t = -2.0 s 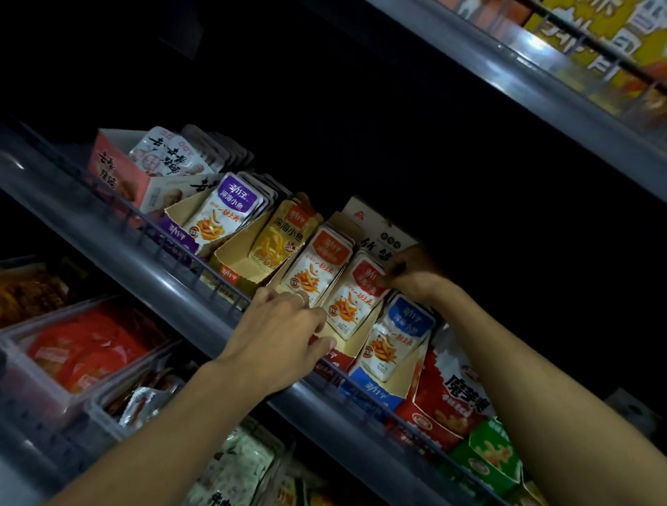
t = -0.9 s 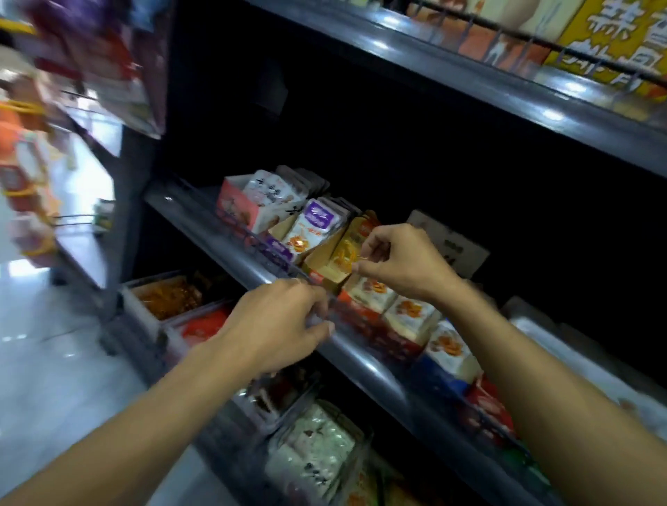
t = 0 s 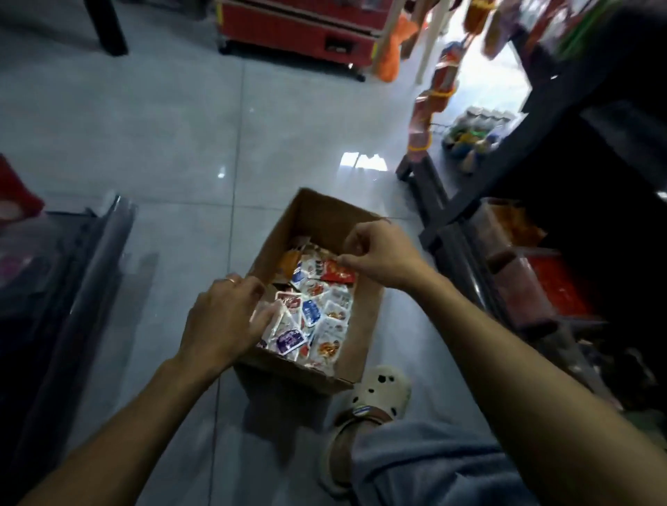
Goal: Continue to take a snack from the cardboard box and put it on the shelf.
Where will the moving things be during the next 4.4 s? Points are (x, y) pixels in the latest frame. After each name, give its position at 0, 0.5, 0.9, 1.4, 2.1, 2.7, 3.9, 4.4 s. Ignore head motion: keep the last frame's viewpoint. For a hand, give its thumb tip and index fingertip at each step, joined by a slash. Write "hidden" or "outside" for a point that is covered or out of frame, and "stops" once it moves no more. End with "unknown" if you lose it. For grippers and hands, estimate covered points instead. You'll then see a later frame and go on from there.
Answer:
orange konjac snack packet: (289, 264) (289, 264) (289, 264) (299, 265) (300, 270) (349, 228) outside hidden
white and orange fish snack packet: hidden hidden hidden hidden (277, 280) (321, 236) outside outside
bunch of gold snack packets: hidden hidden hidden hidden hidden (361, 250) outside outside
left hand: (278, 305)/(264, 288) (266, 276)/(247, 259) (277, 278)/(257, 254) (277, 278)/(258, 255) (275, 277)/(257, 256) (322, 221)/(288, 205) outside outside
right hand: (339, 259)/(346, 255) (288, 269)/(305, 254) (292, 267)/(322, 255) (302, 274)/(303, 258) (303, 272)/(303, 264) (351, 231)/(349, 221) outside unknown

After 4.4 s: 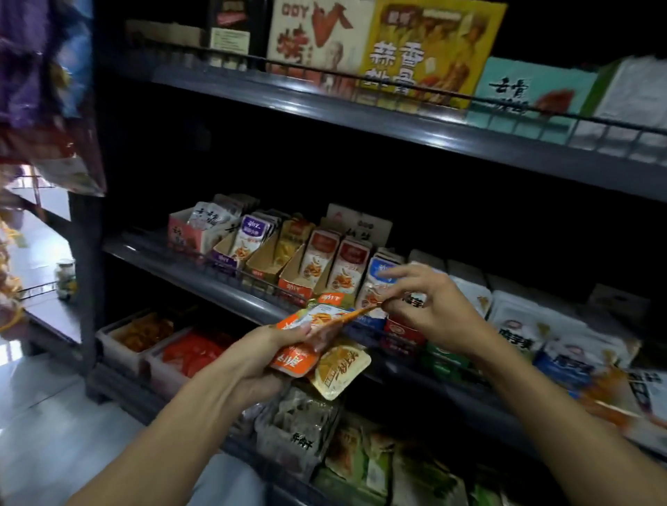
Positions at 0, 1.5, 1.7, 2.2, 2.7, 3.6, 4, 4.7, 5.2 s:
orange konjac snack packet: (354, 313) outside (661, 365) (618, 374) (618, 374) hidden hidden hidden hidden
white and orange fish snack packet: (307, 336) (571, 390) (564, 381) (552, 394) (559, 394) (399, 332) (340, 287) (319, 234) (311, 256)
bunch of gold snack packets: (333, 360) (601, 425) (593, 416) (579, 429) (568, 433) (358, 327) (320, 328) (262, 271) (258, 265)
left hand: (317, 333)/(318, 333) (589, 388)/(564, 369) (585, 386)/(558, 364) (566, 395)/(547, 373) (584, 404)/(538, 369) (360, 304)/(360, 295) (314, 309)/(317, 294) (263, 263)/(255, 253) (259, 258)/(253, 248)
right hand: (383, 300)/(377, 303) outside outside (626, 359)/(645, 363) (656, 344)/(657, 347) (400, 314)/(407, 312) (372, 274)/(374, 281) (334, 221)/(340, 218) (325, 239)/(327, 239)

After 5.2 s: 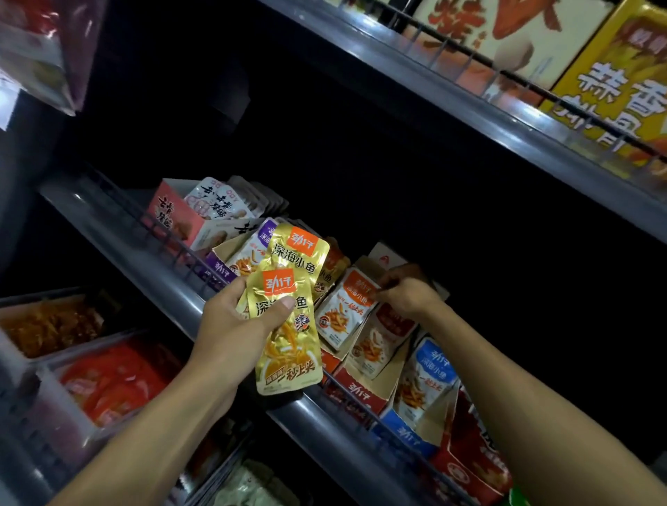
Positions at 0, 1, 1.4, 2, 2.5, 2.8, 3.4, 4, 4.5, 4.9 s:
white and orange fish snack packet: (347, 308) hidden hidden (332, 315) stops
bunch of gold snack packets: (287, 311) (296, 335) (303, 328) (315, 305) (331, 258) (306, 274) (303, 279) stops
left hand: (292, 299)/(286, 280) (310, 331)/(295, 305) (302, 337)/(302, 329) (286, 314)/(301, 310) (299, 301)/(291, 286) (299, 309)/(287, 297) (295, 308)/(288, 293) stops
right hand: (369, 289)/(373, 292) (305, 308)/(315, 316) (337, 304)/(337, 287) (352, 296)/(348, 289) (350, 239)/(356, 237) (324, 252)/(330, 246) (310, 273)/(323, 252) (291, 286)/(317, 261) (294, 289)/(315, 263) (309, 272)/(326, 257)

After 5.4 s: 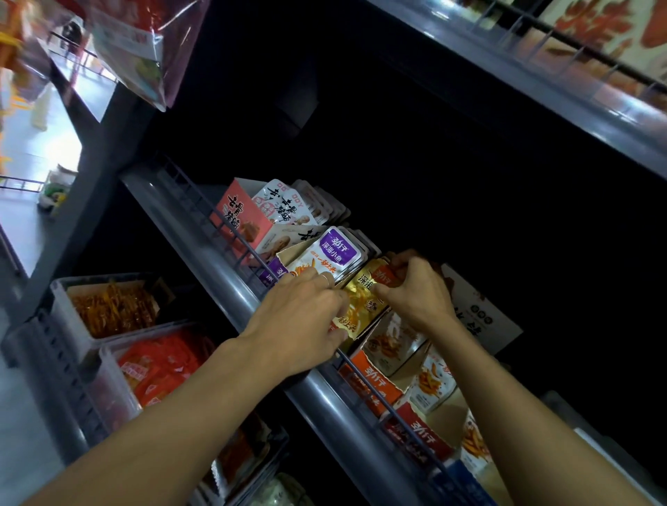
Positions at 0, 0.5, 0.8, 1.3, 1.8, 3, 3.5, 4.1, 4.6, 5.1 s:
left hand: (356, 320)/(353, 296) (159, 382)/(153, 352) unknown
right hand: (369, 284)/(390, 265) (256, 284)/(284, 259) outside unknown

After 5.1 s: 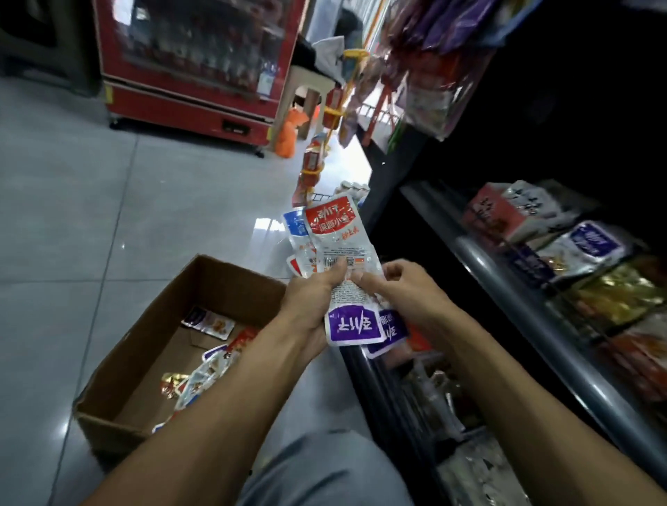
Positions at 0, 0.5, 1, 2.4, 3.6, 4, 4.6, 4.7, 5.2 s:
bunch of purple and white snack packets: (354, 297) (517, 336) (537, 304) (558, 311) (618, 263) (606, 236) (569, 250) stops
red and white fish snack packet: (338, 232) (479, 252) (494, 251) (508, 267) (552, 243) (541, 238) (534, 244) (533, 244) (544, 250)
blue and white fish snack packet: (300, 238) (421, 237) (430, 241) (447, 258) (491, 232) (488, 228) (490, 234) (490, 235) (497, 240)
red and white fish snack packet: (297, 267) (482, 362) (522, 338) (523, 333) (549, 297) (533, 286) (521, 287) (520, 289) (520, 293)
left hand: (357, 266)/(353, 258) (469, 287)/(460, 275) (498, 283)/(482, 274) (490, 283)/(497, 281) (535, 265)/(531, 255) (528, 262)/(522, 252) (525, 269)/(519, 265) (526, 271)/(520, 268) (531, 281)/(526, 273)
right hand: (354, 277)/(371, 278) (501, 291)/(488, 267) (567, 368)/(565, 303) (607, 334)/(596, 315) outside/(662, 264) (635, 222)/(638, 227) (591, 236)/(611, 234) (586, 236)/(610, 232) (578, 246)/(618, 225)

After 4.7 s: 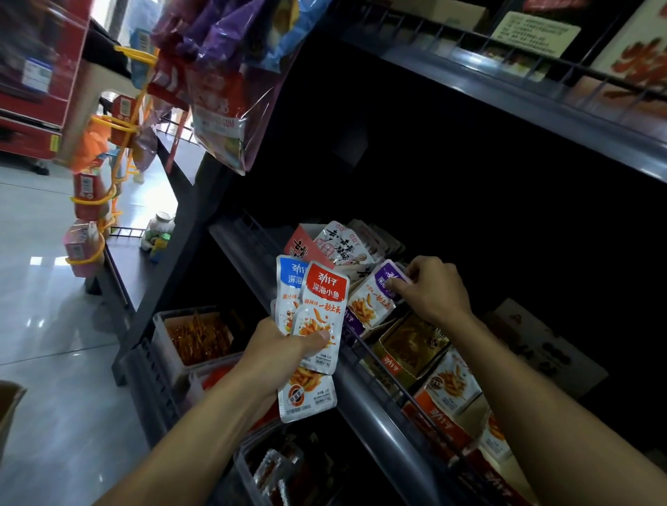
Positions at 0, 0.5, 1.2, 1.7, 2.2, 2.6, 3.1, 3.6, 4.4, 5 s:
red and white fish snack packet: (319, 316) (329, 324) (452, 374) (619, 431) (583, 442) (542, 429) (652, 487) stops
blue and white fish snack packet: (290, 294) (297, 301) (343, 319) (441, 369) (466, 389) (467, 394) (495, 425) (593, 479) (594, 497) outside
red and white fish snack packet: (304, 382) (305, 389) (349, 408) (428, 445) (433, 452) (424, 447) (443, 469) (502, 483) (486, 478) (508, 503)
left hand: (330, 334)/(326, 328) (336, 347)/(333, 335) (385, 381)/(378, 346) (468, 382)/(464, 388) (468, 402)/(470, 409) (472, 412)/(462, 401) (504, 453)/(495, 436) outside/(536, 462) (550, 496)/(510, 456) outside/(541, 482)
right hand: (388, 281)/(406, 276) (383, 291)/(412, 268) (454, 346)/(450, 354) (597, 396)/(597, 396) (560, 398)/(571, 395) (535, 401)/(548, 399) (541, 388)/(538, 386) (644, 469)/(641, 478) (628, 477)/(646, 478) (598, 436)/(607, 452)

